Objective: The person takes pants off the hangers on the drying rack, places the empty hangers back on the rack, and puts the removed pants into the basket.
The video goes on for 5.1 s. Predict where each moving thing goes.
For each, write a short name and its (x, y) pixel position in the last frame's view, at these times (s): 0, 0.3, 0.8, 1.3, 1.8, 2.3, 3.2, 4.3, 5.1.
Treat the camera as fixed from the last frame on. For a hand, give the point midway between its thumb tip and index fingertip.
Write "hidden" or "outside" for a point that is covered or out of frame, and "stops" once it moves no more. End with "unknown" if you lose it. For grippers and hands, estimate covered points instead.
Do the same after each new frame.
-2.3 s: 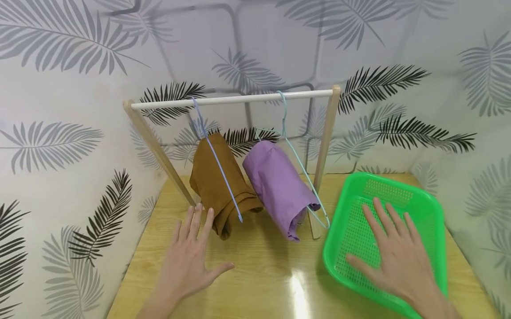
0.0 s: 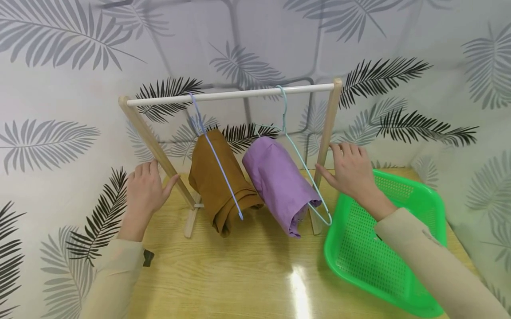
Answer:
wooden drying rack: (232, 95) (232, 95) (232, 95) (234, 94) (236, 94) (242, 93) (249, 92) stops
left hand: (175, 168) (175, 169) (174, 170) (174, 170) (175, 170) (180, 169) (184, 169) (187, 170) (201, 169)
right hand: (320, 157) (320, 156) (320, 159) (321, 159) (322, 159) (326, 158) (331, 157) stops

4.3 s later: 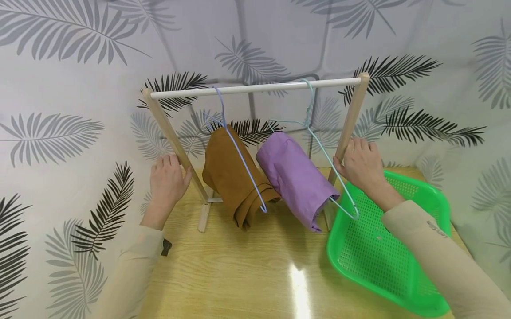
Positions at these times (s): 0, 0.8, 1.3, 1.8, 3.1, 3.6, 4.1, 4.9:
purple pants: (295, 179) (295, 179) (295, 179) (295, 179) (295, 179) (295, 179) (289, 166) (301, 165)
left hand: (191, 166) (205, 166) (229, 161) (267, 165) (327, 175) (335, 170) (327, 179) (308, 182)

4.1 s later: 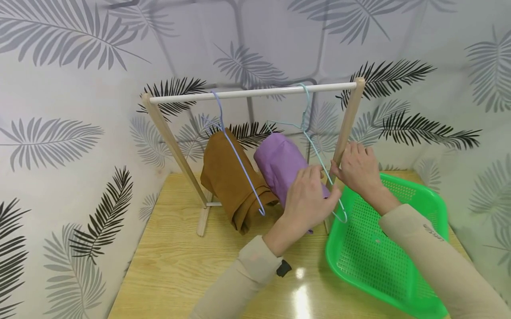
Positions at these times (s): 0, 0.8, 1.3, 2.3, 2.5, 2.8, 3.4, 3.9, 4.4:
purple pants: (285, 168) (296, 167) (306, 174) stops
teal wire hanger: (309, 139) (305, 142) (301, 142) (296, 140) (296, 141) (297, 140) (297, 137) (295, 134) (295, 138)
left hand: (325, 182) (306, 185) (293, 184) (283, 179) (281, 177) (281, 175) (280, 175) (279, 176) (278, 183)

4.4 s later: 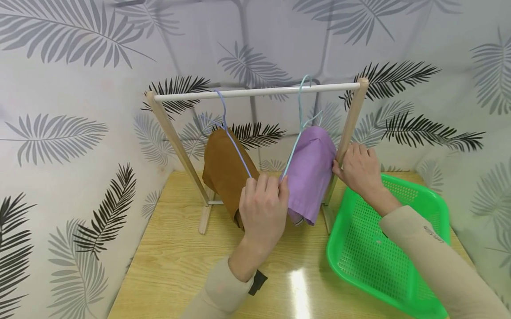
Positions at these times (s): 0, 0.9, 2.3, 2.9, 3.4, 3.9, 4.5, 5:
purple pants: (310, 174) (305, 185) (302, 197) stops
teal wire hanger: (298, 138) (294, 153) (291, 166) (290, 165) stops
left hand: (281, 182) (276, 199) (274, 214) (272, 215) stops
right hand: (337, 158) (337, 160) (335, 184) (319, 190) (315, 189) (314, 184) (309, 184) (310, 185)

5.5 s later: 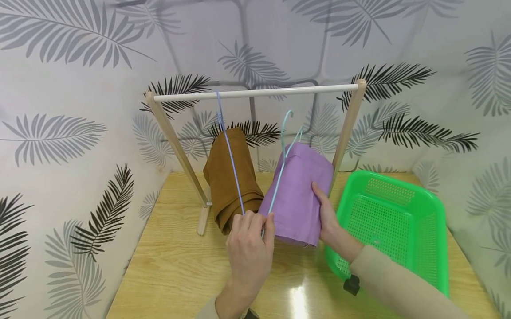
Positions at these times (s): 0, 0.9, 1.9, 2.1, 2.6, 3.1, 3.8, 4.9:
purple pants: (299, 195) (302, 191) (302, 186) (303, 186) (309, 193) (315, 196) (325, 177) (327, 155)
teal wire hanger: (283, 163) (276, 162) (269, 157) (268, 157) (267, 158) (264, 161) (261, 161) (267, 163)
left hand: (268, 217) (265, 217) (260, 213) stops
right hand: (307, 185) (312, 178) (312, 164) (314, 164) (319, 173) (326, 173) (338, 146) (338, 122)

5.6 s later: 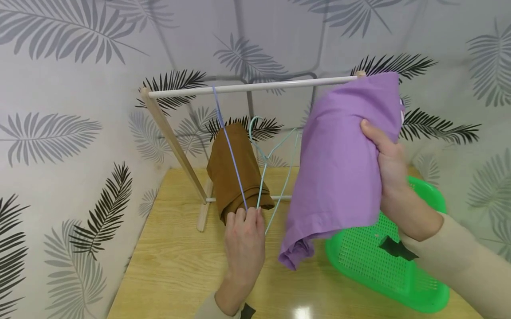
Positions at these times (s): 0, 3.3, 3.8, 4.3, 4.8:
purple pants: (343, 163) hidden (374, 204) (374, 207) (376, 211)

